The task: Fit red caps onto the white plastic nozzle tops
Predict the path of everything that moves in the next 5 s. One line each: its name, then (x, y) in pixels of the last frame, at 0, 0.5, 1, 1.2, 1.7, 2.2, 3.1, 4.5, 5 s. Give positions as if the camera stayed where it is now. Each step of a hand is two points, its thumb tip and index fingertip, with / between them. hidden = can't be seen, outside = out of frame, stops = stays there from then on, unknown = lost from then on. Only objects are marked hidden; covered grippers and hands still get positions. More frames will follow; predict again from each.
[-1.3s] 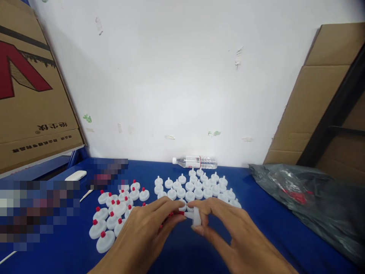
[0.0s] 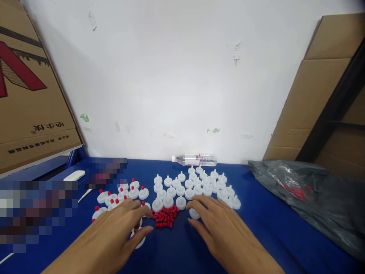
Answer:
white plastic nozzle top: (194, 213) (196, 221) (197, 223) (196, 220) (193, 227) (193, 228) (191, 215) (135, 236) hidden
white plastic nozzle top: (226, 202) (226, 202) (226, 202) (226, 202) (226, 202) (226, 202) (226, 202) (225, 206) (214, 206)
small red cap: hidden hidden hidden hidden (184, 224) (182, 218) (178, 209) hidden hidden
left hand: (146, 226)/(151, 220) (160, 224)/(169, 232) (166, 225)/(172, 231) (166, 218)/(170, 225) (180, 223)/(184, 230) (178, 224)/(186, 235) (169, 213)/(178, 222) (137, 224)/(147, 222) (155, 224)/(159, 228)
right hand: (196, 219)/(186, 208) (201, 227)/(188, 220) (199, 228)/(192, 221) (196, 224)/(189, 218) (192, 237)/(181, 206) (190, 236)/(180, 211) (184, 222)/(176, 210) (218, 209)/(213, 196) (214, 215)/(205, 202)

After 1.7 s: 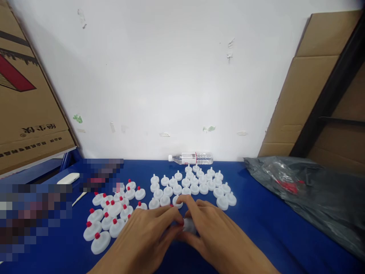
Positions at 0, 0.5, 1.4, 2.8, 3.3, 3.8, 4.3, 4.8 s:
white plastic nozzle top: (189, 225) (189, 226) (186, 214) (130, 237) hidden hidden hidden hidden
white plastic nozzle top: (222, 202) (222, 202) (222, 202) (221, 204) (211, 204) (208, 207) (196, 209) (184, 216)
small red cap: (180, 223) (178, 218) (174, 208) hidden hidden hidden hidden hidden
left hand: (176, 222)/(181, 229) (174, 224)/(182, 234) (165, 213)/(174, 221) (133, 225)/(143, 223) (152, 224)/(156, 228) (155, 213)/(157, 223) (169, 211)/(174, 214) (172, 213)/(184, 215)
right hand: (188, 235)/(177, 205) (186, 235)/(176, 211) (179, 221)/(171, 210) (215, 206)/(209, 194) (210, 213)/(202, 201) (211, 213)/(204, 204) (198, 216)/(191, 204) (185, 222)/(182, 216)

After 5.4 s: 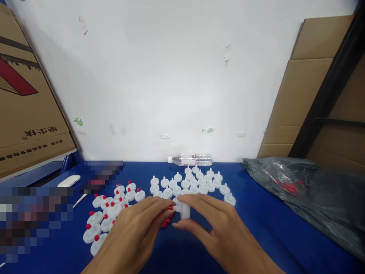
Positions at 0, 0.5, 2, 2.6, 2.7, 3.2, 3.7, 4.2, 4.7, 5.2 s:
white plastic nozzle top: (184, 210) (180, 217) (141, 209) hidden hidden hidden hidden hidden hidden hidden
white plastic nozzle top: hidden hidden hidden hidden hidden hidden hidden (184, 217) (190, 211) (187, 218)
small red cap: (171, 207) (168, 213) (137, 203) hidden hidden hidden hidden hidden hidden hidden
left hand: (166, 210)/(176, 208) (167, 215)/(172, 224) (137, 203)/(141, 210) (145, 202)/(157, 200) (145, 203)/(158, 203) (141, 203)/(155, 208) (143, 203)/(157, 207) (169, 211)/(176, 202) (148, 225)/(154, 226) (156, 216)/(161, 219)
right hand: (177, 222)/(174, 202) (174, 230)/(169, 207) (195, 202)/(189, 204) (194, 203)/(189, 208) (194, 204)/(189, 209) (192, 206)/(188, 212) (192, 207)/(188, 212) (176, 224)/(174, 209) (184, 217)/(180, 204) (185, 234)/(183, 215)

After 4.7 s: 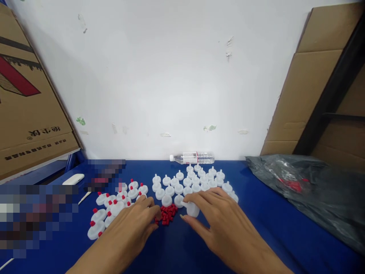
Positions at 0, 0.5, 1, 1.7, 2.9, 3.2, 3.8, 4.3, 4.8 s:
white plastic nozzle top: (192, 209) (189, 216) (186, 217) (187, 213) hidden hidden (246, 211) stops
white plastic nozzle top: hidden hidden hidden hidden (214, 218) (207, 212) (192, 219) (190, 212) (187, 221)
small red cap: hidden hidden (173, 215) (175, 212) (248, 205) stops
small red cap: hidden hidden hidden hidden hidden hidden (178, 216) (177, 208) (174, 216)
left hand: (150, 223)/(156, 224) (158, 213)/(163, 217) (168, 214)/(181, 217) (176, 214)/(178, 224) (157, 223)/(161, 233) (164, 215)/(171, 222) (176, 214)/(187, 215) (175, 210)/(184, 211) (169, 217)/(175, 229)
right hand: (186, 215)/(182, 201) (187, 231)/(185, 213) (181, 231)/(177, 210) (186, 214)/(178, 211) (217, 221)/(207, 211) (212, 216)/(205, 211) (191, 228)/(184, 214) (185, 221)/(183, 201) (181, 231)/(178, 209)

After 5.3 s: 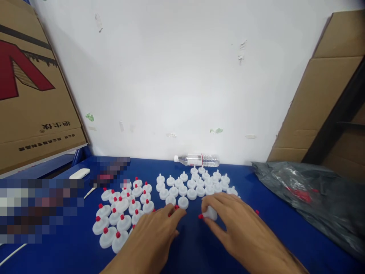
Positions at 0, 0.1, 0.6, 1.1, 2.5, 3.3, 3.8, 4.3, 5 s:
white plastic nozzle top: (240, 203) (240, 203) (240, 203) (234, 197) (198, 209) (219, 199) (228, 216) stops
small red cap: (201, 216) (205, 214) (214, 213) stops
small red cap: hidden hidden hidden hidden (183, 206) (209, 201) (229, 209) stops
left hand: (169, 230)/(185, 217) (165, 230)/(180, 216) (157, 222)/(170, 227) (164, 211)/(172, 214) (179, 207)/(186, 214) (167, 218)/(179, 217) (168, 219)/(176, 223) (171, 209)/(176, 213) (173, 210)/(179, 213)
right hand: (209, 215)/(203, 215) (209, 215)/(206, 217) (232, 198)/(229, 192) (226, 199)/(224, 192) (204, 218)/(196, 213) (217, 202)/(207, 197) (229, 206)/(228, 208) (230, 199)/(226, 194) (226, 195)/(227, 190)

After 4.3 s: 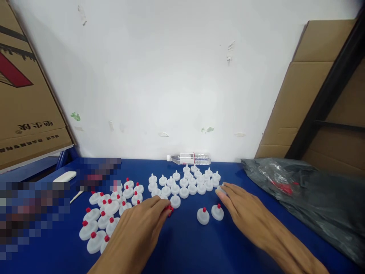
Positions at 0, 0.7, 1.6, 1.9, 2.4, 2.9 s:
white plastic nozzle top: (221, 191) (226, 189) (190, 210) (189, 214) (192, 218) (220, 191)
small red cap: (171, 209) (171, 209) (177, 207) (175, 213) (179, 213) hidden
left hand: (163, 209)/(168, 213) (165, 210)/(171, 213) (175, 206)/(181, 205) (167, 212)/(180, 216) (169, 215)/(177, 211) (156, 224)/(166, 214)
right hand: (220, 196)/(217, 191) (216, 192)/(218, 187) (191, 219)/(188, 209) (187, 225)/(186, 214) (192, 221)/(183, 220) (221, 190)/(216, 186)

